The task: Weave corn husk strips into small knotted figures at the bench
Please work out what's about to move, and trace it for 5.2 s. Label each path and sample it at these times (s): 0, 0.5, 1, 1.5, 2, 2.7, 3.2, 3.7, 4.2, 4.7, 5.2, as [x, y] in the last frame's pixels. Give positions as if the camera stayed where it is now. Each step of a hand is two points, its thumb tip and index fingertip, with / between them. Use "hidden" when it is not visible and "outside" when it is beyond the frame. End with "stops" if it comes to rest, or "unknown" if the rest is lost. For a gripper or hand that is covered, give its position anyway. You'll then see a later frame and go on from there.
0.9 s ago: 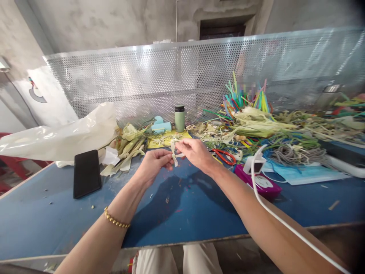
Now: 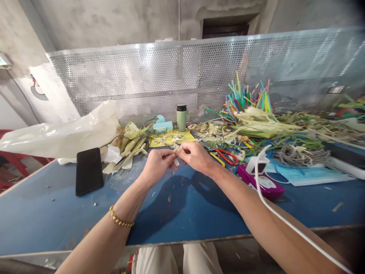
small knotted corn husk figure: [175, 154] [175, 153] [175, 154] [175, 152] [174, 159] [175, 164] stops
left hand: [178, 154]/[179, 164] [179, 155]/[179, 164] [180, 156]/[179, 161] [179, 153]/[180, 158] [181, 158]/[175, 162] [180, 163]/[174, 165] [183, 165]/[180, 167] [180, 166]/[178, 169] [180, 166]/[178, 171] [180, 167]/[180, 169] [181, 164]/[178, 171]
right hand: [178, 153]/[180, 160] [178, 153]/[180, 159] [180, 153]/[179, 159] [179, 151]/[179, 157] [177, 154]/[180, 159] [175, 170]/[177, 175] [178, 166]/[181, 172] [178, 168]/[179, 174] [176, 168]/[180, 176] [177, 170]/[179, 177] [177, 171]/[178, 179]

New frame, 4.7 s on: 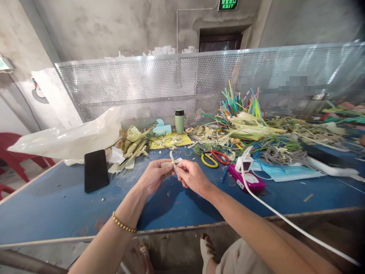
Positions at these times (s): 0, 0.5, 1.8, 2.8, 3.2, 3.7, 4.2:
left hand: [178, 165]/[178, 167] [179, 163]/[176, 169] [171, 161]/[171, 161] [181, 165]/[178, 170] stops
right hand: [175, 168]/[177, 175] [175, 170]/[176, 176] [182, 166]/[183, 169] [179, 166]/[180, 172] stops

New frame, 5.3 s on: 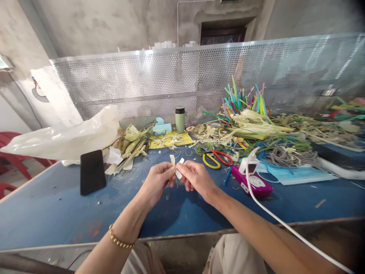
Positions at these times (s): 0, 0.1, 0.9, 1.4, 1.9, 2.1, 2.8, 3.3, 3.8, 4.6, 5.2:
left hand: [180, 167]/[177, 176] [179, 167]/[179, 175] [180, 169]/[180, 175] [177, 168]/[179, 168] [183, 171]/[182, 171] [184, 173]/[183, 175] [184, 176]/[184, 180] [176, 171]/[176, 163] [178, 173]/[175, 160] [177, 172]/[178, 165] [181, 169]/[179, 177]
right hand: [176, 167]/[182, 177] [178, 166]/[184, 176] [179, 166]/[181, 176] [182, 161]/[184, 172] [179, 168]/[181, 175] [179, 166]/[182, 171] [180, 166]/[183, 172] [176, 174]/[178, 174] [175, 173]/[181, 174] [178, 167]/[181, 174] [179, 167]/[183, 174]

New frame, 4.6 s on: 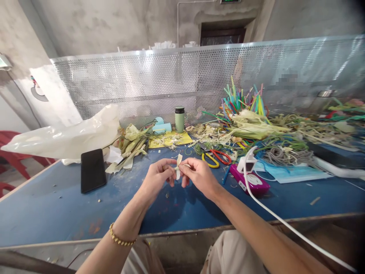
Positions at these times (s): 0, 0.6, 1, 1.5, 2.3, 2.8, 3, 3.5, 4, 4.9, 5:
small knotted corn husk figure: [178, 167] [178, 168] [177, 168] [177, 167] [177, 166] [178, 167] [179, 170] [180, 175] [180, 171] [178, 171] [177, 172]
left hand: [176, 170]/[177, 164] [180, 168]/[178, 176] [180, 168]/[176, 177] [181, 169]/[177, 178] [183, 171]/[181, 175] [181, 168]/[181, 168] [182, 169]/[183, 170] [183, 174]/[180, 176] [182, 172]/[182, 171] [178, 167]/[175, 169] [179, 167]/[175, 169]

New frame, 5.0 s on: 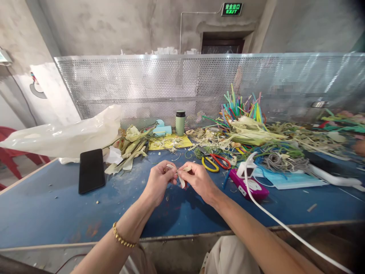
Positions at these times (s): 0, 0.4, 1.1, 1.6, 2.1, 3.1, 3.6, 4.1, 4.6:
left hand: [180, 169]/[176, 172] [176, 166]/[178, 166] [180, 170]/[179, 174] [186, 175]/[183, 172] [184, 173]/[183, 174] [184, 174]/[187, 171] [186, 176]/[188, 178] [188, 173]/[185, 183] [186, 170]/[186, 178]
right hand: [178, 171]/[179, 175] [183, 165]/[185, 174] [184, 162]/[183, 160] [178, 165]/[181, 169] [178, 166]/[181, 170] [182, 165]/[186, 171] [181, 166]/[185, 171] stops

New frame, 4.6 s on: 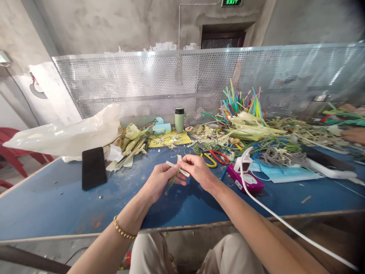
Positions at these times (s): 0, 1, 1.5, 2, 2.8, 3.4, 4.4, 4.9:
small knotted corn husk figure: [177, 167] [174, 163] [176, 166] [178, 168] [174, 164] [175, 162] [172, 163] [180, 162]
left hand: [183, 166]/[184, 174] [180, 164]/[179, 169] [181, 166]/[183, 171] [182, 168]/[180, 173] [176, 163]/[179, 166] [171, 161]/[173, 164] [176, 162]/[172, 165] [176, 158]/[180, 163]
right hand: [177, 162]/[182, 169] [175, 163]/[180, 169] [177, 162]/[182, 168] [178, 164]/[181, 168] [180, 157]/[179, 167] [175, 167]/[174, 167] [175, 165]/[178, 170] [181, 157]/[183, 164]

